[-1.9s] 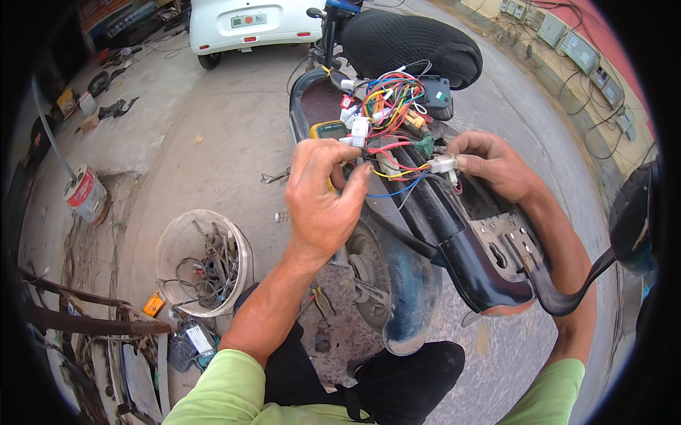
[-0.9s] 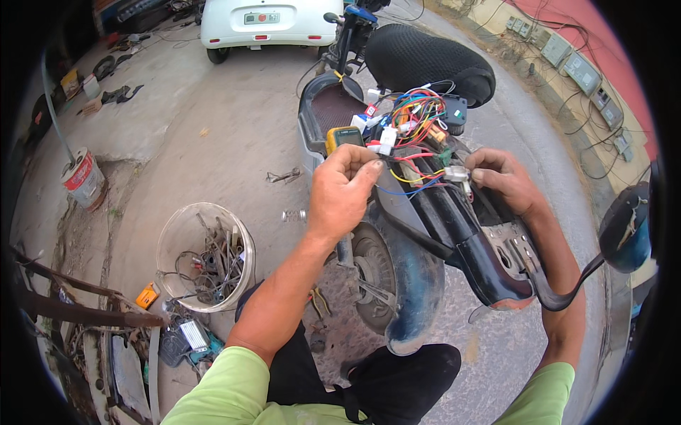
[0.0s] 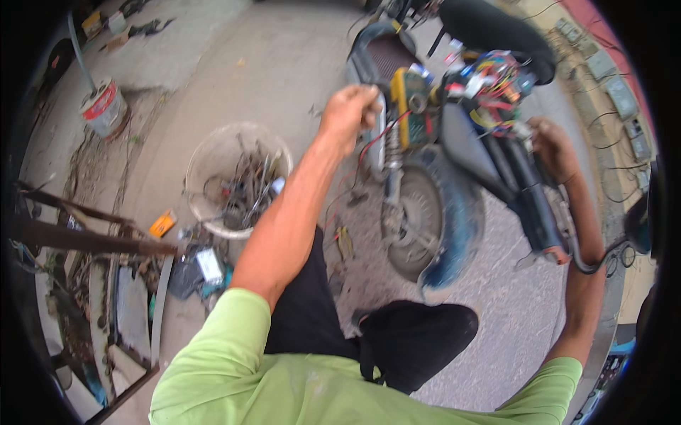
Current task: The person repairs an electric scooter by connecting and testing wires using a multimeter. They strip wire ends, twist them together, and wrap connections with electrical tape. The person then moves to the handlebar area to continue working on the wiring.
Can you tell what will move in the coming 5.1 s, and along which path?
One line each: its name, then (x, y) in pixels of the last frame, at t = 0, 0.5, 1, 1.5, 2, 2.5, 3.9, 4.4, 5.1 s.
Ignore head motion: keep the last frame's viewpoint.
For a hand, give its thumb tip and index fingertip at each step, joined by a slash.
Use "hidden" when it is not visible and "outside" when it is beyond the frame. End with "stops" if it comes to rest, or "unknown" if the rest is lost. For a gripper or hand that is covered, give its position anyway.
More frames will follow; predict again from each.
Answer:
black electrical tape roll: hidden hidden hidden hidden hidden hidden (569, 59) (615, 87) (569, 44)
left hand: (374, 91)/(377, 96) (358, 195)/(351, 193) (359, 220)/(357, 215) (268, 200)/(269, 196) (274, 216)/(277, 211) (411, 122)/(418, 104) (580, 72)/(540, 42) (618, 98)/(606, 77) (574, 54)/(560, 36)
right hand: (543, 124)/(528, 124) (550, 117)/(535, 115) (547, 115)/(532, 113) (567, 125)/(548, 119) (582, 182)/(575, 179) (571, 202)/(566, 199) (560, 326)/(557, 328) (532, 357)/(528, 357) (588, 223)/(584, 225)

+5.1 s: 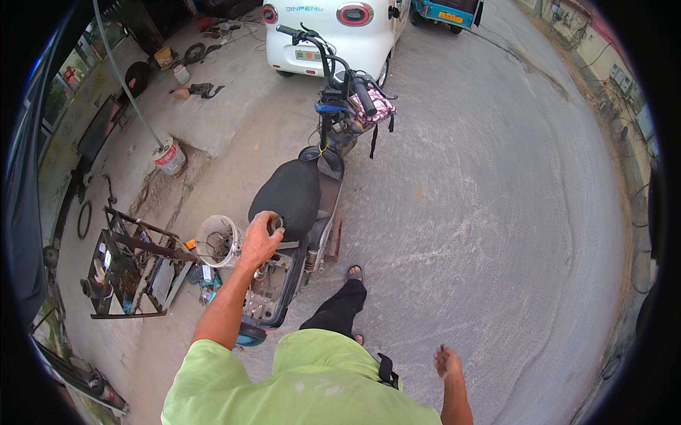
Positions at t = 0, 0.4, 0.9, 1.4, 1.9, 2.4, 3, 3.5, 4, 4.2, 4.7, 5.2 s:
black electrical tape roll: (276, 223) (282, 209) stops
left hand: (280, 229)/(274, 217) (284, 216)/(281, 203) (277, 198)/(266, 190) (345, 185)/(342, 184) (345, 131)/(345, 132) (366, 125)/(363, 127) (365, 121)/(359, 123) (362, 122)/(359, 121) (358, 119)/(353, 116) (358, 118)/(353, 115) (355, 118)/(352, 117) (356, 118)/(357, 119)
right hand: (446, 347)/(441, 347) (463, 282)/(458, 282) (461, 202)/(458, 206) (370, 120)/(370, 126) (362, 128)/(364, 135) (381, 144)/(383, 145) (365, 115)/(365, 118) (360, 114)/(362, 118) stops

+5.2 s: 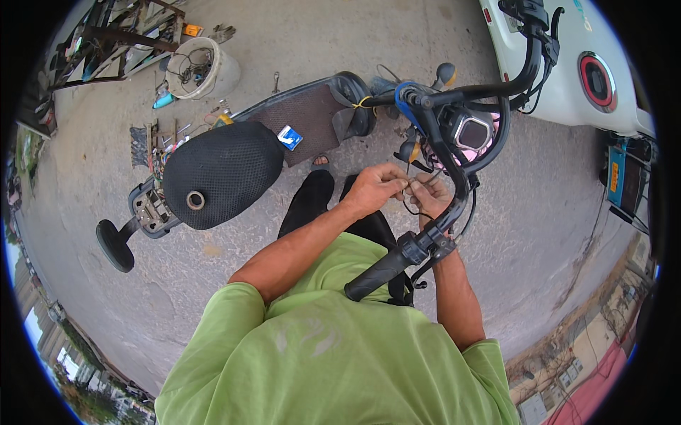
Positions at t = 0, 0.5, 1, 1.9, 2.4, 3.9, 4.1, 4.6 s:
right hand: (415, 184)/(416, 177) (417, 181)/(413, 179) (413, 183)/(411, 180) (418, 184)/(420, 184) (421, 171)/(423, 169) stops

